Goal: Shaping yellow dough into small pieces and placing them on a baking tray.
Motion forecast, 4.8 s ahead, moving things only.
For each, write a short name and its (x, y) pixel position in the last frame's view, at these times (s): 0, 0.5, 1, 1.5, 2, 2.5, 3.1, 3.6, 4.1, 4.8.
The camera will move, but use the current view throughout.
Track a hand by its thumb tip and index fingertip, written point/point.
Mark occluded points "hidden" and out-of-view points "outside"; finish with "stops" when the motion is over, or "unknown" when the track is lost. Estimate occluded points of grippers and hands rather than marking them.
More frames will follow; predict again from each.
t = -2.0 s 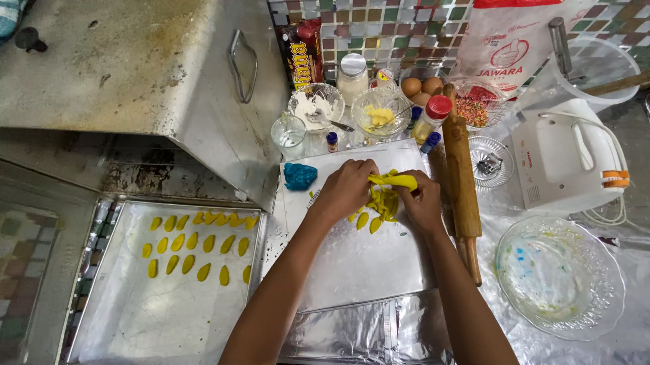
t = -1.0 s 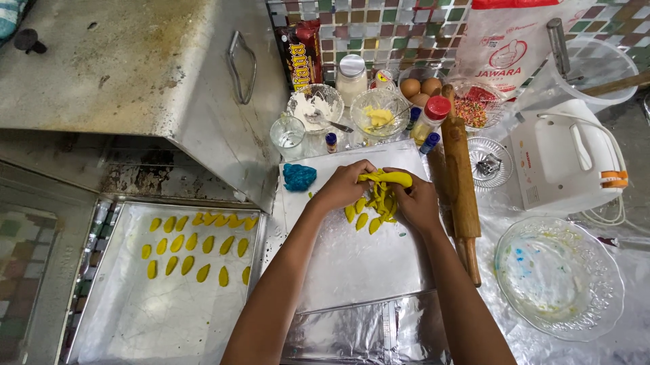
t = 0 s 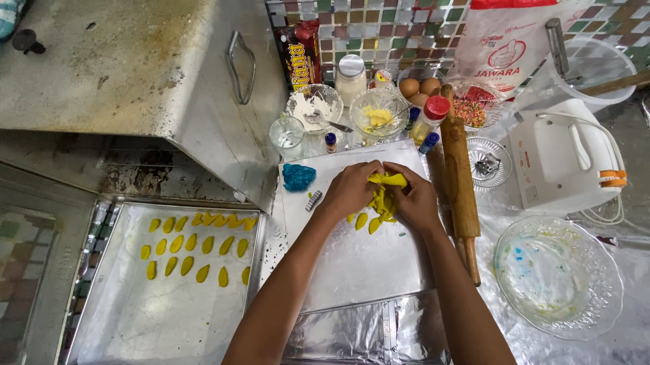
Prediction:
lump of yellow dough scraps: (387, 187) (390, 186) (392, 184) (394, 180) (398, 181) (401, 184) (427, 193) (425, 195) stops
left hand: (373, 185)/(379, 175) (375, 187)/(377, 180) (372, 190)/(376, 177) (385, 175)/(385, 164) (386, 187)/(399, 160) (397, 201)/(409, 150) (373, 192)/(377, 191) (376, 205)/(377, 199) (387, 186)/(387, 172) (380, 176)/(373, 164)
right hand: (389, 183)/(384, 163) (394, 184)/(387, 171) (397, 178)/(398, 180) (400, 183)/(397, 184) (402, 184)/(399, 186) (403, 186)/(399, 174) (442, 174)/(418, 185) (442, 176)/(421, 191) (435, 176)/(414, 190) (433, 179)/(411, 188)

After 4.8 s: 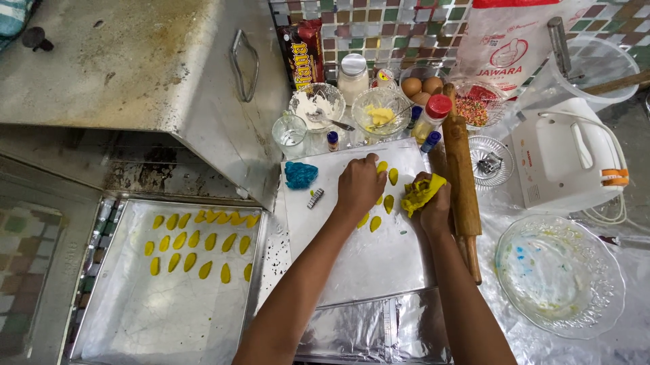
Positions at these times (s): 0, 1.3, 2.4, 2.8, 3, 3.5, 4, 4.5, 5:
left hand: (382, 174)/(375, 162) (334, 188)/(337, 172) (369, 173)/(365, 167) (370, 172)/(366, 160) (369, 173)/(365, 165) (360, 159)/(364, 155) (358, 170)/(362, 166) (363, 175)/(362, 164) (365, 170)/(360, 163)
right hand: (434, 176)/(413, 186) (429, 182)/(426, 176) (422, 191)/(416, 183) (423, 189)/(416, 183) (423, 191)/(413, 188) stops

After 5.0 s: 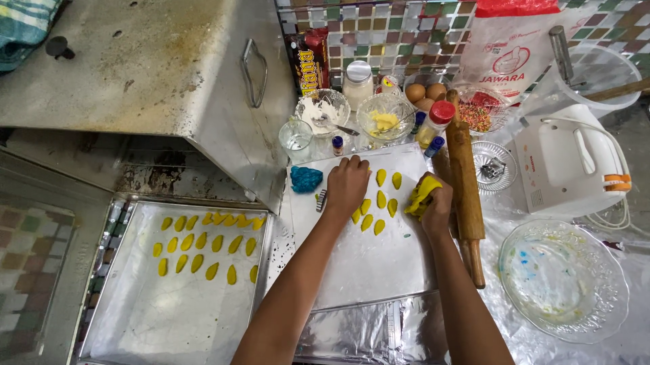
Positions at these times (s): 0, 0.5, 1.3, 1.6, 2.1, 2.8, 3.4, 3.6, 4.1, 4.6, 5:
lump of yellow dough scraps: (424, 193) (425, 195) (423, 196) (423, 198) (424, 200) (430, 188) (414, 185) (411, 183) hidden hidden hidden
yellow teardrop dough piece: (367, 169) (367, 167) (274, 261) (239, 297) (238, 301) (237, 308) stops
yellow teardrop dough piece: (353, 194) (353, 194) (353, 194) (353, 194) (353, 194) (353, 194) (357, 192) (358, 191) (331, 225) (221, 303) (224, 299)
left hand: (369, 173)/(363, 167) (367, 169)/(361, 162) (222, 265)/(209, 253) (245, 302)/(242, 296) (244, 305)/(242, 294) (288, 263)/(279, 248) (357, 201)/(354, 190) (357, 198)/(355, 189) (328, 213)/(337, 208) (217, 296)/(217, 285) (219, 298)/(219, 281)
right hand: (425, 194)/(416, 195) (431, 194)/(420, 184) (429, 194)/(416, 195) (429, 193)/(415, 195) (432, 195)/(415, 193) (433, 179)/(437, 186) (404, 172)/(413, 182) (404, 176)/(412, 181) (407, 179)/(403, 173) (407, 176)/(402, 178) (407, 179)/(403, 180)

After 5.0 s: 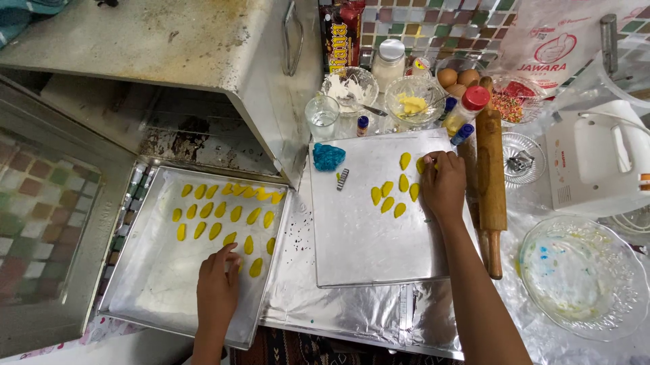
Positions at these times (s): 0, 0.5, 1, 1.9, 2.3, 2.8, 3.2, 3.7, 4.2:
yellow teardrop dough piece: (404, 160) (404, 160) (404, 160) (404, 160) (404, 160) (411, 161) (399, 169) (229, 262) (221, 260)
left hand: (236, 262)/(236, 247) (246, 265)/(245, 260) (258, 270)/(247, 264) (344, 218)/(346, 210) (405, 176)/(402, 156) (410, 169)/(405, 160) (404, 173)/(400, 163) (225, 267)/(229, 255) (219, 264)/(212, 256)

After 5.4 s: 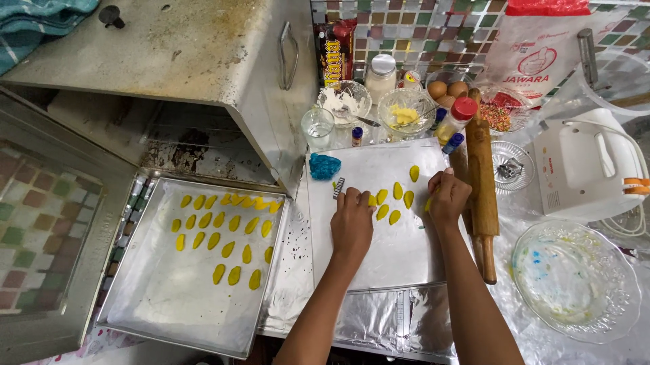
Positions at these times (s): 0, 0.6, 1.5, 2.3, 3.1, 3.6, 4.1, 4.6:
yellow teardrop dough piece: (372, 201) (353, 234) (207, 264) stops
yellow teardrop dough piece: (382, 212) (382, 212) (382, 212) (382, 212) (382, 216) (232, 243) (190, 259) (189, 261)
left hand: (372, 208)/(367, 196) (352, 237)/(355, 231) (199, 267)/(198, 253) (307, 250)/(305, 230) (381, 221)/(382, 202) (236, 250)/(223, 238) (190, 259)/(177, 253) (189, 265)/(175, 250)
right hand: (449, 167)/(427, 192) (448, 166)/(426, 191) (442, 165)/(420, 190) (440, 166)/(420, 191) (437, 168)/(422, 192) stops

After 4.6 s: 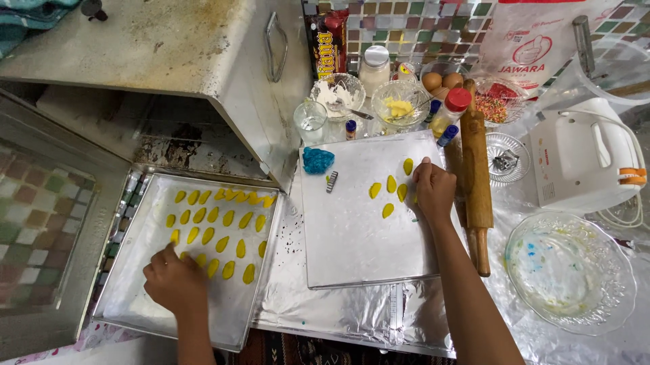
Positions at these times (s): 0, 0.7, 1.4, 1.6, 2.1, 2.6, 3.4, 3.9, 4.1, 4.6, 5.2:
yellow teardrop dough piece: (375, 190) (375, 190) (358, 204) (296, 221) (169, 253) (169, 255) (165, 260) stops
yellow teardrop dough piece: (388, 210) (388, 210) (388, 210) (388, 210) (388, 210) (388, 210) (388, 210) (392, 219) (358, 238) (148, 243) (160, 238)
left hand: (184, 259)/(169, 245) (380, 202)/(365, 179) (364, 208)/(361, 200) (299, 227)/(296, 216) (167, 256)/(163, 250) (162, 262)/(167, 254) (391, 226)/(379, 201) (396, 222)/(391, 211) (361, 243)/(363, 233) (148, 245)/(147, 239) (162, 240)/(158, 232)

